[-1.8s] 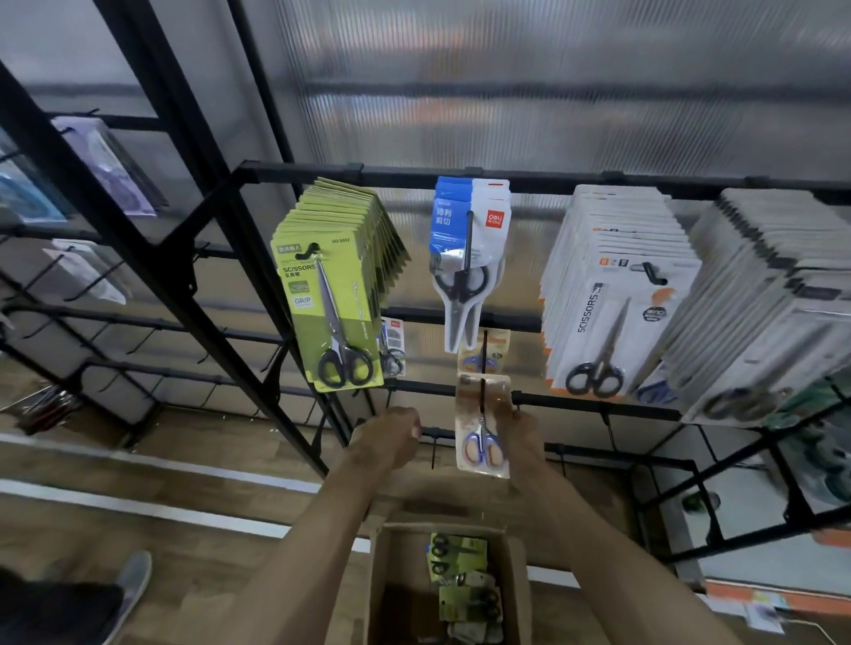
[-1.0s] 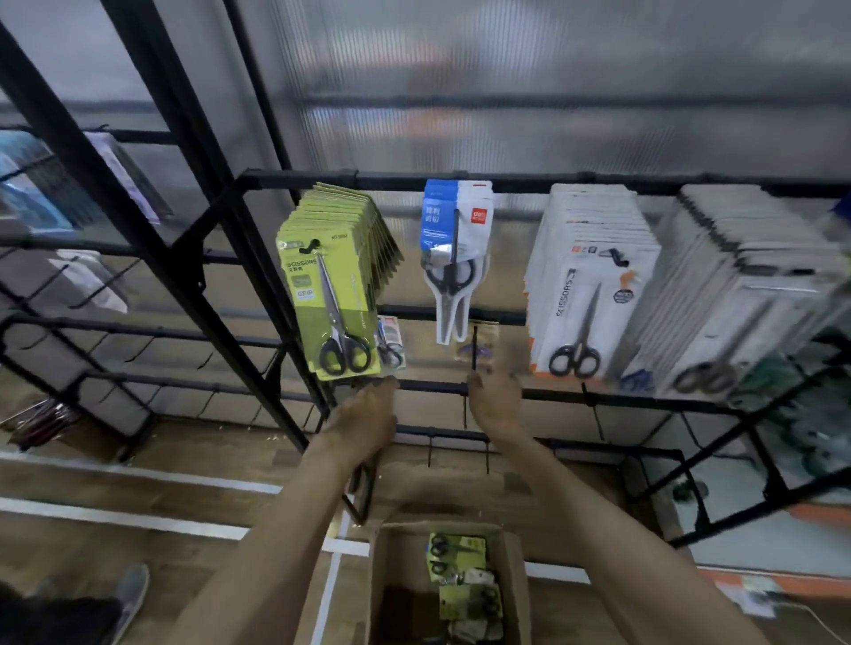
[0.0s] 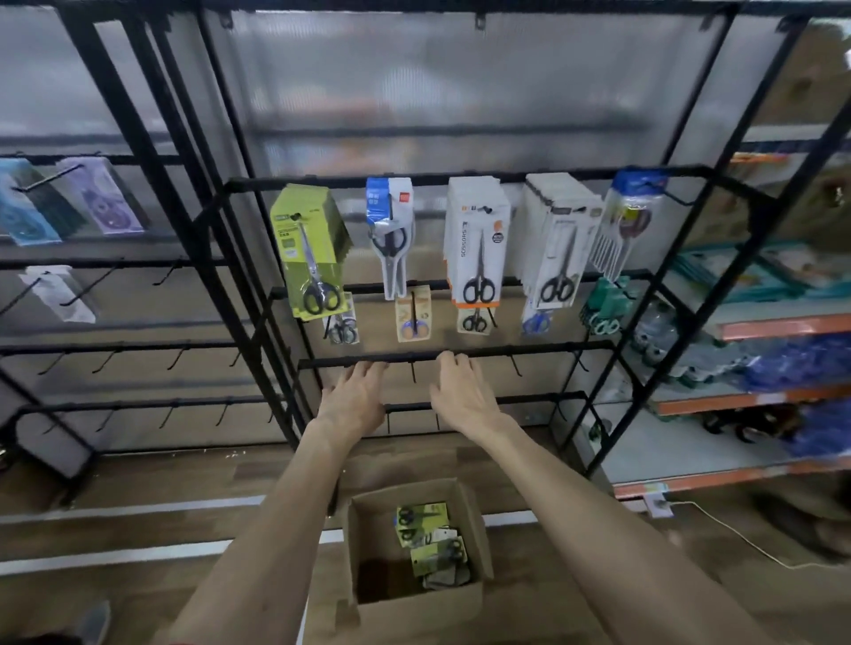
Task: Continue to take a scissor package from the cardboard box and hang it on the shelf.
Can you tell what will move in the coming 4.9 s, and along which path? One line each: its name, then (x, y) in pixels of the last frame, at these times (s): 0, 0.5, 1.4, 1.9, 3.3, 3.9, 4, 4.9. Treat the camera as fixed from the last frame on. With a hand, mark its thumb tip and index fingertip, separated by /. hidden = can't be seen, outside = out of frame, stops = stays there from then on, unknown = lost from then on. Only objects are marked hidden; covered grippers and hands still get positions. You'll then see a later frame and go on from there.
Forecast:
green scissors pack: (437, 555) (437, 555) (437, 555) (428, 556) (425, 549) (412, 554) (415, 555) (417, 536)
bunch of scissors packs: (445, 577) (445, 577) (445, 577) (445, 577) (419, 568) (408, 579) (410, 580) (416, 558)
left hand: (377, 404)/(385, 361) (396, 410)/(406, 377) (414, 542)/(414, 520) (419, 549)/(412, 519) (417, 547)/(420, 550) (417, 550)/(411, 545) (419, 553)/(415, 547) (419, 531)/(417, 528)
right hand: (435, 379)/(440, 363) (453, 394)/(448, 382) (437, 535)/(439, 521) (432, 555)/(443, 520) (430, 541)/(434, 534) (430, 545)/(445, 542) (434, 553)/(443, 546) (425, 537)/(430, 535)

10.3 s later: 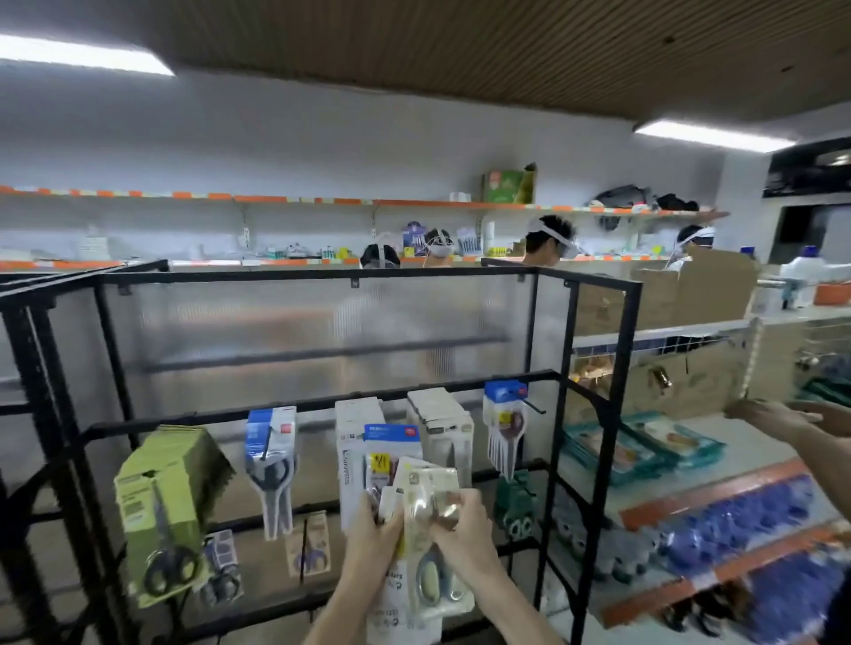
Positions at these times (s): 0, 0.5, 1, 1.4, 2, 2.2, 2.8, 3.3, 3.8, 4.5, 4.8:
bunch of scissors packs: (391, 512) (390, 509) (357, 496) (327, 524) (305, 546) (325, 600) outside outside outside (517, 614) (517, 613)
beige-card blue scissors pack: (437, 543) (450, 514) (422, 489) (413, 507) (481, 537) (482, 581) (450, 629) outside outside (573, 584) (560, 586)
left hand: (407, 506)/(398, 501) (401, 486)/(384, 480) (369, 468)/(348, 463) (332, 497)/(313, 493) (303, 513)/(281, 512) (328, 562)/(308, 558) (374, 623)/(358, 613) (402, 640)/(384, 632) (490, 634)/(467, 635) (519, 590)/(505, 590) (521, 587)/(511, 587)
right hand: (416, 519)/(440, 504) (446, 481)/(455, 476) (423, 462)/(426, 450) (418, 481)/(420, 474) (502, 513)/(493, 510) (496, 545)/(495, 553) (464, 584)/(458, 588) (466, 625)/(460, 636) (597, 610)/(594, 616) (575, 562)/(568, 568) (560, 561)/(558, 573)

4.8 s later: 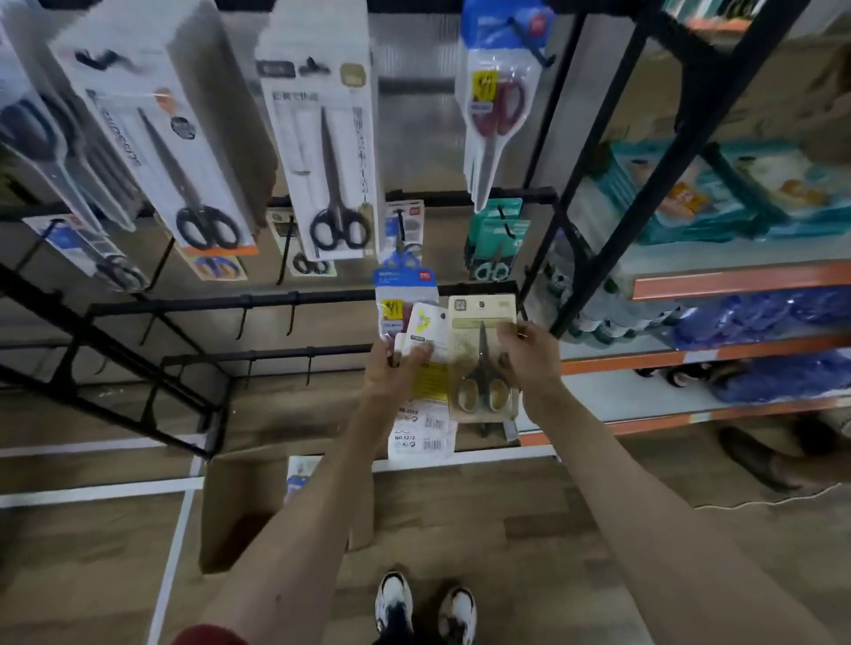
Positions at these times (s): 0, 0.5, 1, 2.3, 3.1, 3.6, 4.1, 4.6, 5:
bunch of scissors packs: (418, 372) (417, 378) (424, 352) (431, 387) (425, 388) (407, 392) (351, 389) (275, 394) (185, 407)
beige-card blue scissors pack: (481, 359) (489, 388) (479, 358) (460, 310) stops
orange-card purple scissors pack: hidden hidden hidden (463, 366) (465, 384) (463, 373) (405, 325) (312, 355) (191, 357)
left hand: (432, 348)/(423, 343) (417, 354)/(406, 350) (423, 336)/(418, 328) (436, 361)/(430, 356) (432, 371)/(429, 368) (404, 372)/(399, 366) (346, 371)/(341, 366) (270, 371)/(266, 366) (178, 385)/(178, 380)
right hand: (502, 328)/(497, 338) (501, 357)/(499, 357) (491, 338)/(487, 336) (469, 358)/(473, 359) (477, 368)/(475, 375) (477, 359)/(475, 361) (419, 305)/(420, 307) (334, 325)/(333, 326) (227, 330)/(227, 331)

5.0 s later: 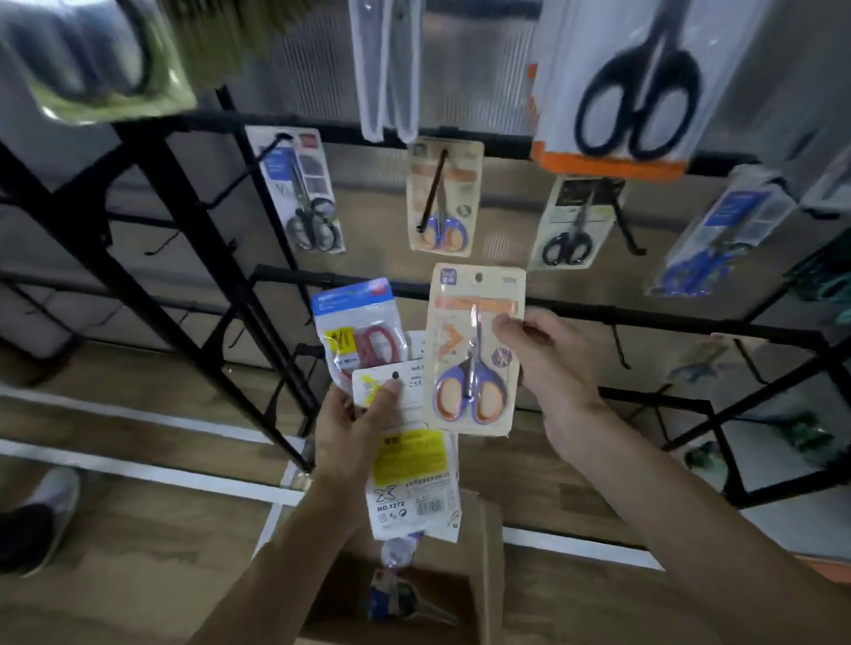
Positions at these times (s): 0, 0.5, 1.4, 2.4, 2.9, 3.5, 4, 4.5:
bunch of scissors packs: (396, 423) (346, 401) (342, 394) (406, 354) (415, 355) (393, 345) (431, 379) (604, 428)
orange-card purple scissors pack: (473, 350) (439, 304) (447, 211) (440, 204) stops
beige-card blue scissors pack: hidden hidden hidden (470, 408) (459, 387) (451, 425) (539, 403) (724, 505)
beige-card blue scissors pack: hidden hidden hidden hidden hidden hidden (470, 419) (650, 478)
left hand: (396, 388)/(387, 379) (344, 369)/(341, 361) (348, 369)/(347, 355) (437, 382)/(431, 388) (439, 385)/(432, 379) (421, 395)/(422, 388) (446, 407)/(441, 393) (634, 470)/(622, 454)
right hand: (498, 318)/(496, 320) (452, 276)/(452, 275) (454, 190)/(460, 208) (516, 383)/(508, 390) (433, 366)/(453, 386) (463, 386)/(469, 383) (568, 376)/(562, 382) (769, 479)/(756, 493)

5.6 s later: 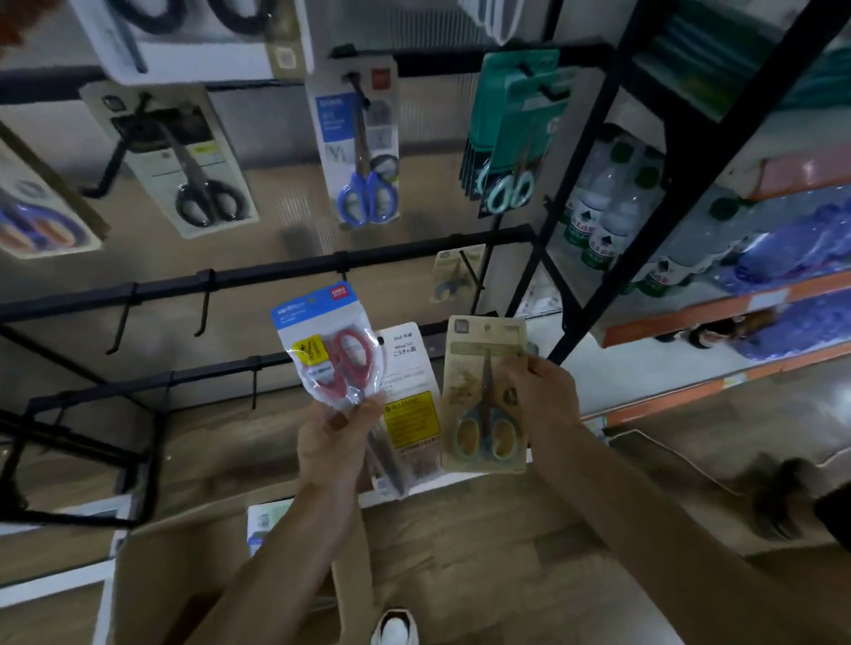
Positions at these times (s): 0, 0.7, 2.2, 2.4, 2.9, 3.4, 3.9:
bunch of scissors packs: (362, 383) (392, 323) (131, 215) hidden hidden hidden hidden
beige-card blue scissors pack: (485, 394) (483, 331) (464, 278) stops
beige-card blue scissors pack: (408, 406) (430, 342) (420, 507) hidden hidden hidden hidden
left hand: (385, 397)/(374, 390) (406, 338)/(402, 329) (257, 522)/(255, 559) unknown
right hand: (506, 360)/(496, 367) (497, 305)/(490, 307) (371, 509)/(488, 408) unknown

